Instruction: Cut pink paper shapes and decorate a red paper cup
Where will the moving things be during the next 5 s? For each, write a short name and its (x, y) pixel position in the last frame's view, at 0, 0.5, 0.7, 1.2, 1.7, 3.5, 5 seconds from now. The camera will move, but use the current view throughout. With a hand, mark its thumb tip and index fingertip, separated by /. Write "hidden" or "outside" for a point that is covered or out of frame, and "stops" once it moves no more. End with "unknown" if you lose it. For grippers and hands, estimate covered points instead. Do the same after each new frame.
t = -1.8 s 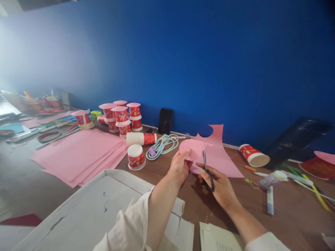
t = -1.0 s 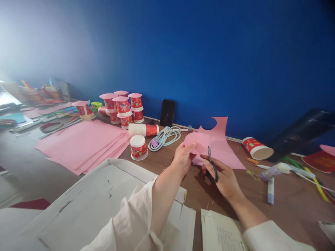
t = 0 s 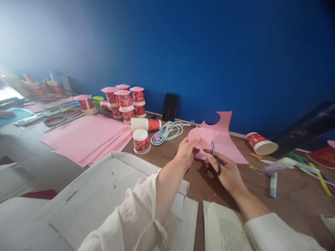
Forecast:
left hand: (202, 137)/(197, 137) (203, 138)/(198, 138) (203, 138)/(198, 138) (203, 138)/(197, 138) (202, 138)/(197, 138) (208, 141)/(200, 141) (208, 141)/(201, 141)

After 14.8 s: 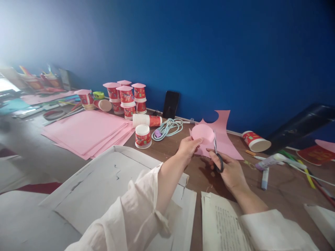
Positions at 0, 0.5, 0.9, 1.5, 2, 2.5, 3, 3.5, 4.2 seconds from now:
black-handled scissors: (217, 152) (216, 151) (216, 152) (216, 151) (218, 151) (213, 153) (213, 152) (211, 153) (207, 153)
round pink paper cutout: (203, 135) (203, 133) (203, 133) (203, 134) (175, 127) (193, 127) (197, 129) (196, 132) (194, 132)
left hand: (205, 138)/(201, 141) (204, 138)/(201, 141) (204, 138)/(200, 141) (204, 138)/(200, 141) (180, 130)/(178, 131) (198, 133)/(195, 134) (202, 136)/(199, 137) (203, 137)/(201, 137) (203, 135)/(202, 137)
right hand: (209, 152)/(207, 151) (209, 152)/(207, 151) (209, 152)/(207, 151) (210, 152)/(207, 151) (210, 151)/(209, 151) (206, 155)/(204, 153) (207, 153)/(203, 152) (206, 154)/(202, 152) (201, 155)/(197, 152)

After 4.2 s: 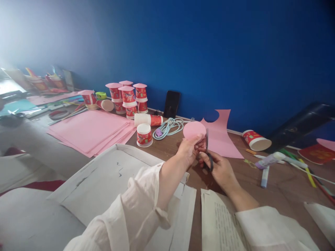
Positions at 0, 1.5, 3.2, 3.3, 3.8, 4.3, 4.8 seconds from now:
black-handled scissors: (207, 151) (205, 151) (206, 152) (206, 152) (217, 151) stops
round pink paper cutout: (195, 131) (193, 132) (195, 133) (195, 133) (202, 131) stops
right hand: (201, 154)/(198, 150) (198, 154)/(196, 150) (199, 154)/(197, 151) (201, 154)/(198, 151) (212, 152)/(207, 149) (211, 153)/(208, 163) (210, 152)/(204, 155)

